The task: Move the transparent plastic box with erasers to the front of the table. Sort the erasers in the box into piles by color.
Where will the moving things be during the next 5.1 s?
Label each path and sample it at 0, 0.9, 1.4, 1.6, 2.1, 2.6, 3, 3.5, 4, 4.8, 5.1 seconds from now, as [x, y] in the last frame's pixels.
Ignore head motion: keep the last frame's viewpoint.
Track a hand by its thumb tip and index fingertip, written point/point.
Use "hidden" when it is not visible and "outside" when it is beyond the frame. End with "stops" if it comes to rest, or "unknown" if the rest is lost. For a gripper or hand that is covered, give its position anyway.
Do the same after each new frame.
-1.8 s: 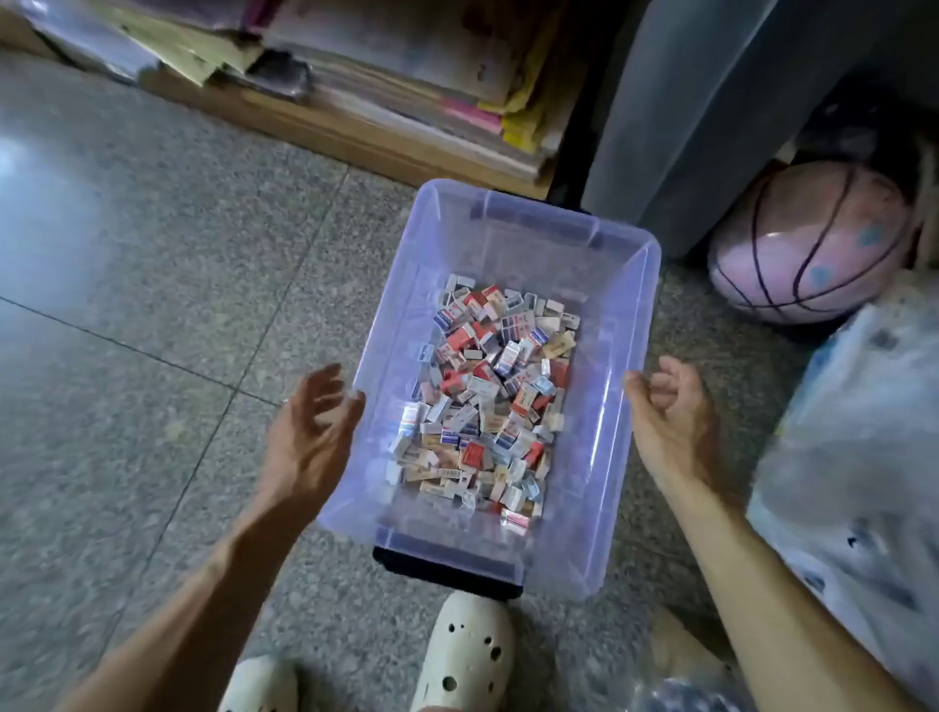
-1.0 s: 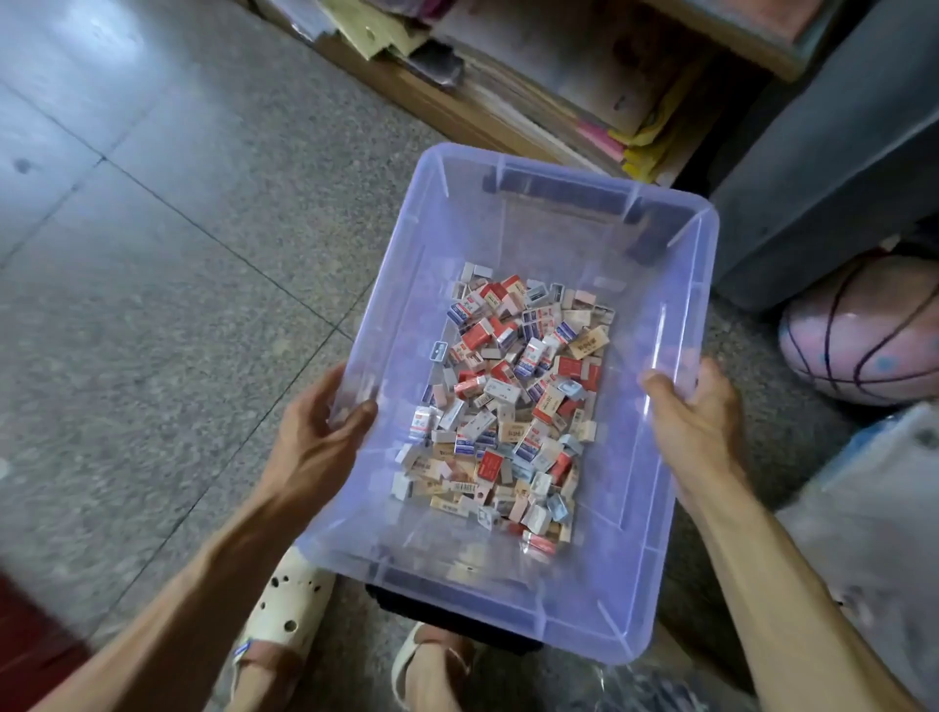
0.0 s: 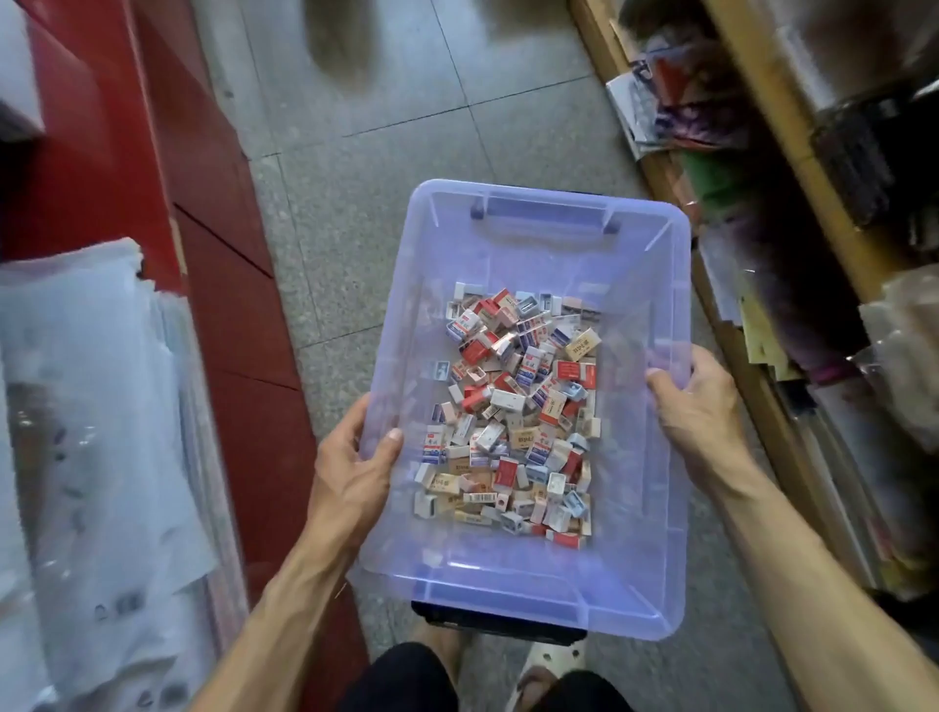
translucent purple plastic box: [524, 408] outside outside outside outside outside outside outside outside outside outside
left hand: [399, 429]/[390, 391] outside outside outside outside outside outside outside outside outside outside
right hand: [648, 366]/[650, 362] outside outside outside outside outside outside outside outside outside outside

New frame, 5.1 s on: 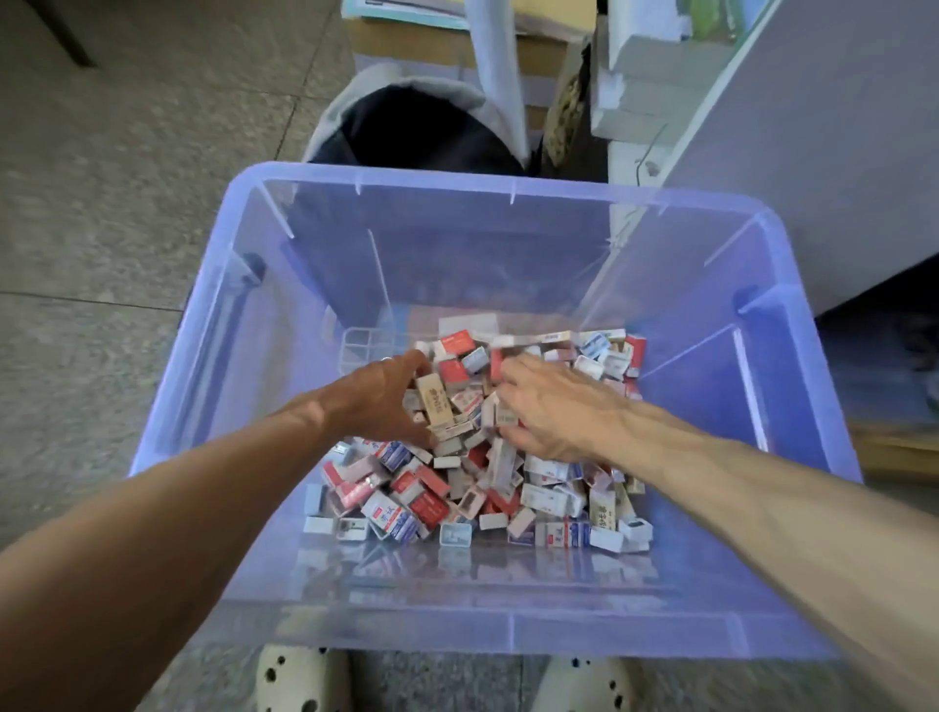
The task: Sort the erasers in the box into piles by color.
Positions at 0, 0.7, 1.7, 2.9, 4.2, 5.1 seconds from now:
left hand: [433, 438]/[433, 376] [440, 436]/[416, 329] [460, 495]/[447, 456] [475, 529]/[458, 461] [421, 383]/[418, 368] [423, 378]/[409, 371]
right hand: [493, 426]/[504, 396] [445, 412]/[445, 359] [479, 391]/[476, 365] [483, 482]/[476, 418] [457, 375]/[456, 375] [477, 362]/[478, 375]

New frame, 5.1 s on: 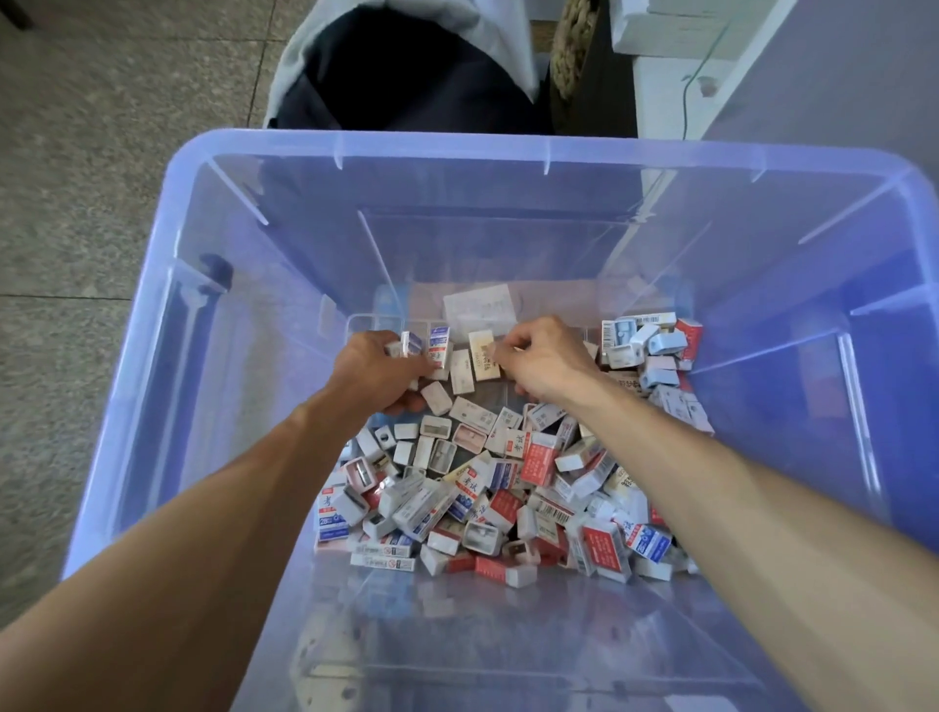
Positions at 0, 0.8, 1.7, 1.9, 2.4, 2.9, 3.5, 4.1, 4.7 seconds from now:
tan eraser: [483, 354] [484, 355] [495, 355] [495, 357] [485, 345] [448, 340] stops
tan eraser: hidden [516, 356] [522, 357] [519, 361] [508, 359] [473, 344] stops
blue and white eraser: [414, 348] [410, 340] [377, 340] stops
white eraser: [395, 349] [381, 330] [402, 347] hidden hidden hidden [351, 342] stops
white eraser: [462, 370] [462, 370] [462, 370] [472, 372] [460, 346] [429, 342] stops
white eraser: hidden hidden hidden hidden hidden hidden [470, 412] [508, 358] [495, 341]
tan eraser: hidden hidden hidden hidden hidden hidden [569, 366] [542, 354] [517, 358]
tan eraser: hidden hidden hidden hidden hidden hidden [563, 383] [558, 339] [540, 355]
left hand: [433, 365]/[417, 357] [396, 329]/[399, 329] [399, 339]/[392, 318] [471, 390]/[449, 332] [455, 368]/[443, 330] [437, 356]/[424, 323] [467, 411]/[473, 396] [507, 347]/[497, 326] [464, 380]/[462, 339]
right hand: [493, 343]/[494, 357] [513, 340]/[521, 334] [498, 375]/[517, 327] [476, 393]/[504, 327] [500, 378]/[501, 329] [489, 368]/[493, 335] [573, 386]/[561, 353] [546, 340]/[565, 342] [515, 382]/[535, 331]

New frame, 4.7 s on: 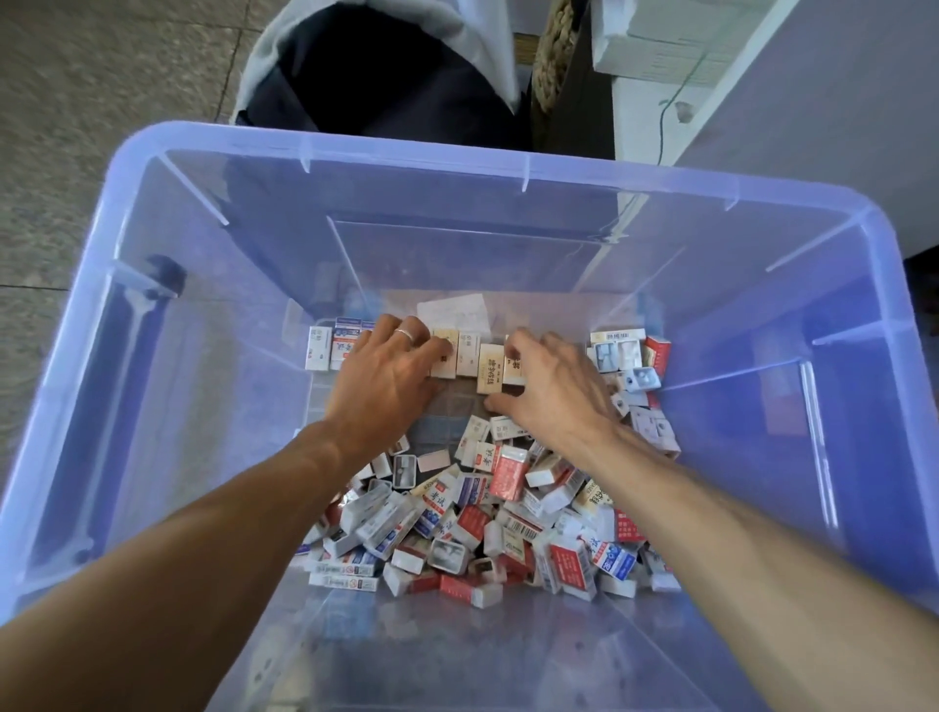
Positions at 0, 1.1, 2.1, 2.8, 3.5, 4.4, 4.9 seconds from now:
red and cream eraser: hidden hidden [500, 433] [350, 365] [341, 343] stops
white eraser: hidden [504, 408] [491, 420] [340, 336] [315, 337] stops
blue and white eraser: hidden [474, 443] [490, 481] [360, 430] [354, 412] [378, 344] [394, 344]
blue and white eraser: hidden hidden hidden hidden [370, 396] [373, 371] [368, 345]
white eraser: hidden hidden hidden hidden hidden [345, 416] [360, 434]
left hand: [436, 390]/[435, 348] [468, 452]/[471, 439] [474, 496]/[462, 479] [369, 446]/[351, 454] [357, 430]/[349, 432] [326, 438]/[345, 398] [369, 418]/[357, 400]
right hand: [488, 393]/[510, 342] [511, 420]/[512, 422] [496, 428]/[506, 427] [331, 337]/[353, 358] [375, 337]/[363, 330] [380, 357]/[377, 357] [385, 335]/[392, 332]

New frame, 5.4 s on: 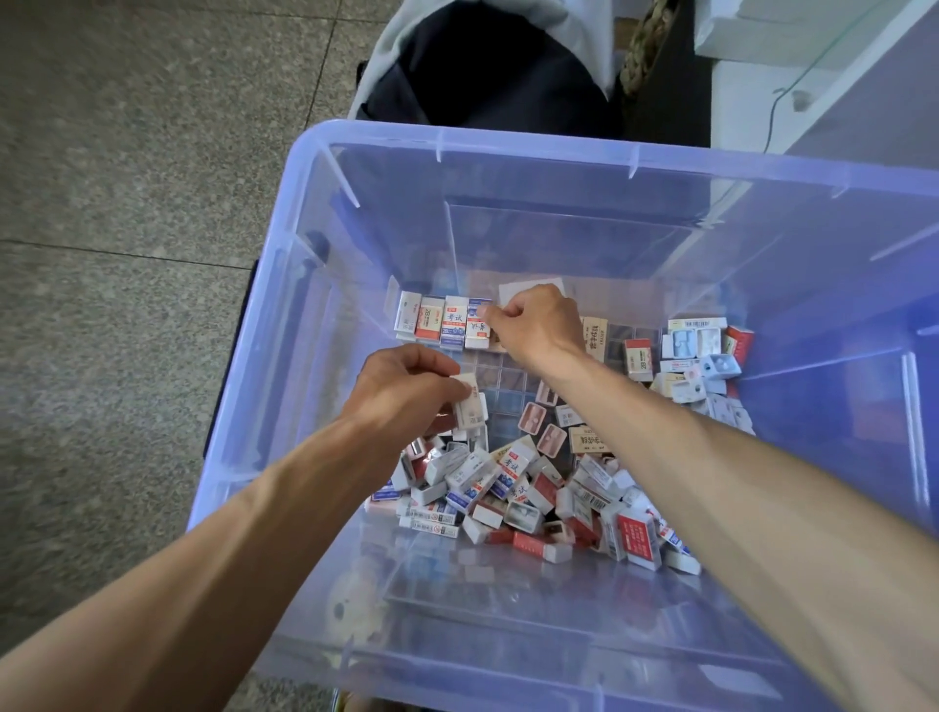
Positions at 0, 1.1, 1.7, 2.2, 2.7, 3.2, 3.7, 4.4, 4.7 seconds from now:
white eraser: [467, 401] [572, 351] [586, 333] [589, 332] [582, 334] [506, 320] stops
blue and white eraser: hidden hidden hidden hidden hidden hidden [519, 373] [535, 332] [532, 335]
red and cream eraser: hidden hidden hidden [597, 532] [586, 513] [503, 393] [529, 387] [551, 347] [571, 343]
left hand: [466, 393]/[458, 374] [543, 510]/[541, 451] [602, 505]/[571, 487] [585, 532]/[581, 490] [572, 520]/[572, 487] [495, 407]/[487, 385] [518, 402]/[508, 370] [485, 351]/[477, 334] [481, 351]/[474, 335]
right hand: [482, 304]/[497, 340] [573, 362]/[576, 364] [587, 351]/[589, 357] [590, 348]/[593, 352] [586, 353]/[590, 369] [509, 333]/[517, 337] [508, 393]/[508, 356] [542, 334]/[540, 349] [566, 329]/[558, 339]

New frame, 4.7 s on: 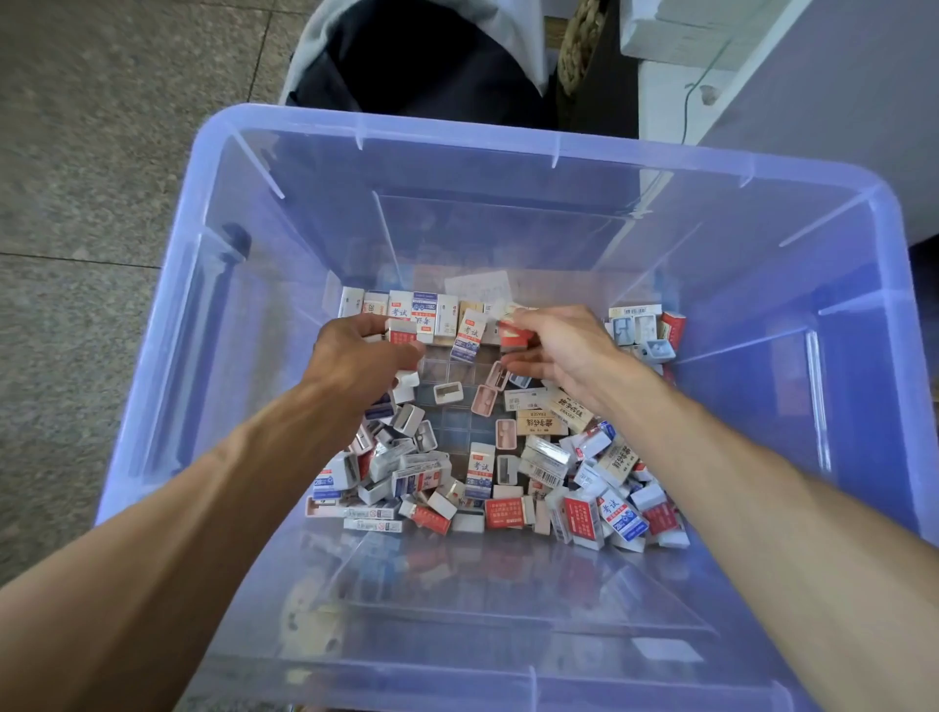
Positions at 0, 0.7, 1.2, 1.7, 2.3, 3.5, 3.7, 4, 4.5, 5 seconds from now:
red and cream eraser: [514, 332] [513, 327] [496, 320] [494, 320] [494, 320] [494, 320] [494, 320] [494, 320] [494, 320] hidden
red and cream eraser: [402, 333] [446, 354] [455, 340] [460, 343] [526, 342] [542, 324] [545, 321] [545, 321] [545, 321] hidden
blue and white eraser: hidden hidden hidden hidden hidden [409, 309] [361, 309] stops
tan eraser: hidden hidden hidden hidden [460, 388] [380, 414] [380, 429] [391, 419] [476, 391] [490, 351]
left hand: [425, 343]/[417, 327] [466, 359]/[458, 353] [473, 354]/[465, 343] [468, 345]/[466, 345] [491, 361]/[488, 363] [390, 419]/[403, 384] [386, 417]/[395, 393] [395, 411]/[392, 393] [446, 412]/[430, 382] [456, 504]/[487, 470]
right hand: [510, 319]/[504, 330] [522, 314]/[521, 322] [506, 307]/[510, 308] [520, 321]/[522, 328] [525, 356]/[529, 348] [420, 316]/[424, 318] [377, 314]/[380, 322] [362, 303]/[374, 332] [487, 393]/[472, 391] [509, 352]/[488, 347]

